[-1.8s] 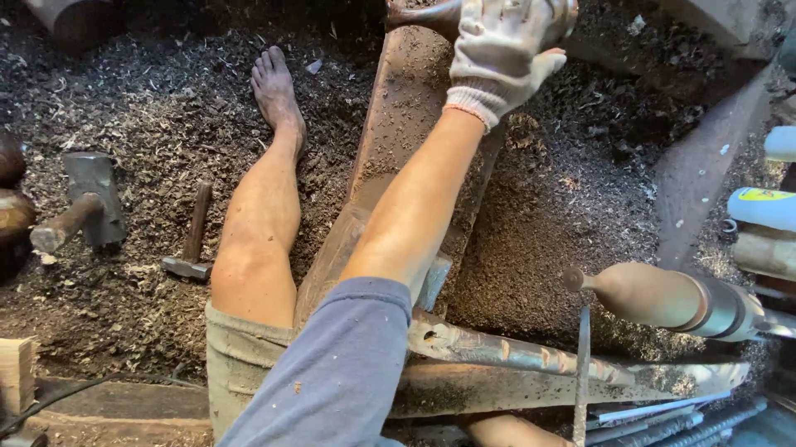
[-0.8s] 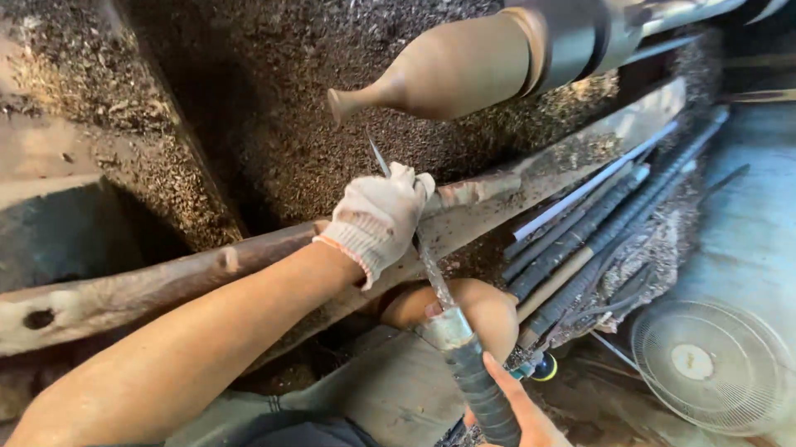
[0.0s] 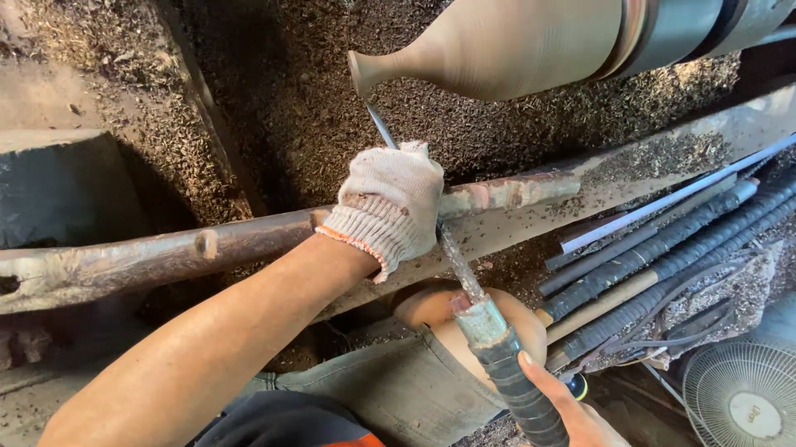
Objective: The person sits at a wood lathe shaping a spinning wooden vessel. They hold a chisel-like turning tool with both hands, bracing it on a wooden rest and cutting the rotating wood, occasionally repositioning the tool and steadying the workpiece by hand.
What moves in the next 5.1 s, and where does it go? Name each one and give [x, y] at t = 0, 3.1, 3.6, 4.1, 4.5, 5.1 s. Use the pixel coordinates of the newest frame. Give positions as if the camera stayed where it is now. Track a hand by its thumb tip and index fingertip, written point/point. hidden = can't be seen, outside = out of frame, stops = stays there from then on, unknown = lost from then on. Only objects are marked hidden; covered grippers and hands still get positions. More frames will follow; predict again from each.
long turning chisel with black wrapped handle: [475, 296] [435, 319] [413, 324] [414, 323] [429, 305] [422, 305]
left hand: [415, 209]/[411, 183] [446, 204]/[431, 189] [414, 227]/[424, 201] [427, 215]/[462, 185] [412, 234]/[417, 191] [413, 239]/[417, 187]

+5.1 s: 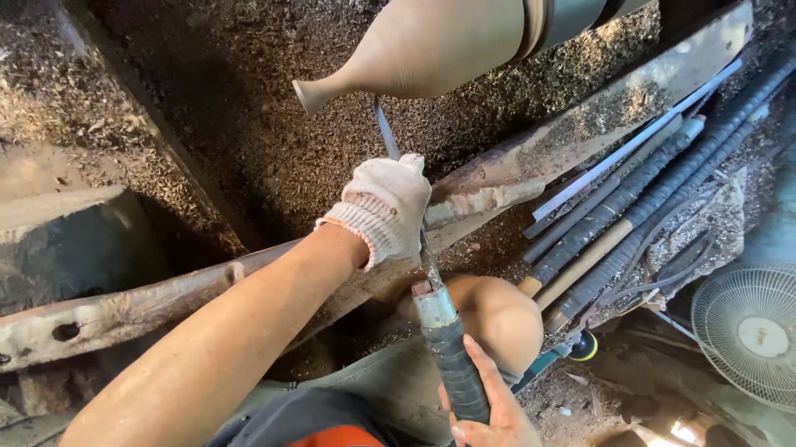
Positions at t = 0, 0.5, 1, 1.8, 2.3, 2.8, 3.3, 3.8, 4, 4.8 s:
long turning chisel with black wrapped handle: [434, 286] [431, 285] [432, 288] [449, 280] [441, 282] [433, 281] [429, 285] [456, 291] [472, 287] [480, 283]
left hand: [412, 229]/[404, 181] [409, 238]/[408, 190] [409, 236]/[411, 193] [421, 224]/[413, 178] [417, 232]/[411, 192] [413, 232]/[412, 197] [414, 230]/[435, 179] [430, 226]/[425, 202] [438, 224]/[431, 204] [437, 234]/[429, 209]
right hand: [460, 434]/[469, 342] [444, 443]/[460, 353] outside/[460, 357] [481, 422]/[487, 333] [468, 430]/[476, 343] [429, 436]/[454, 345] [422, 441]/[450, 349] [467, 441]/[486, 350] [493, 431]/[506, 342] [517, 423]/[518, 332]

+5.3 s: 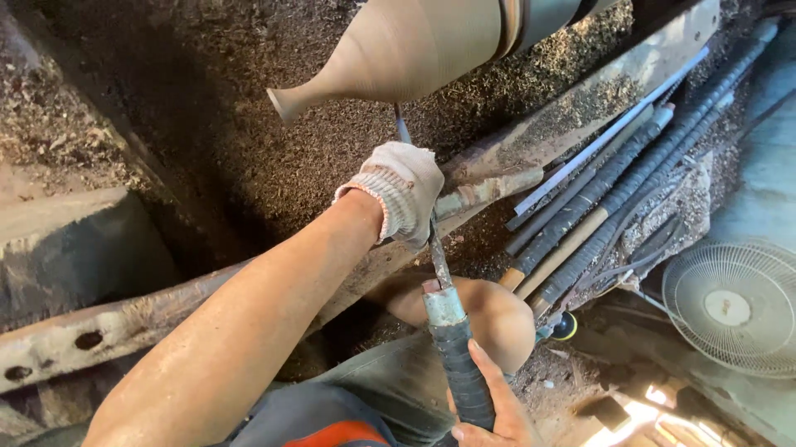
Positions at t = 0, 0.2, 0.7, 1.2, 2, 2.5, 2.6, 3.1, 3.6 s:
long turning chisel with black wrapped handle: [444, 284] [435, 288] [434, 286] [455, 279] [446, 281] [434, 280] [433, 278] [457, 272] [459, 272]
left hand: [408, 234]/[406, 204] [403, 241]/[401, 207] [403, 238]/[399, 205] [413, 239]/[404, 209] [414, 244]/[404, 206] [411, 239]/[406, 201] [410, 236]/[413, 199] [425, 219]/[412, 192] [429, 215]/[421, 196]
right hand: [455, 434]/[472, 347] [437, 439]/[459, 350] [438, 437]/[459, 347] [491, 412]/[493, 335] [462, 422]/[478, 342] [434, 428]/[454, 345] [437, 426]/[455, 344] [482, 413]/[480, 333] [476, 417]/[480, 337]

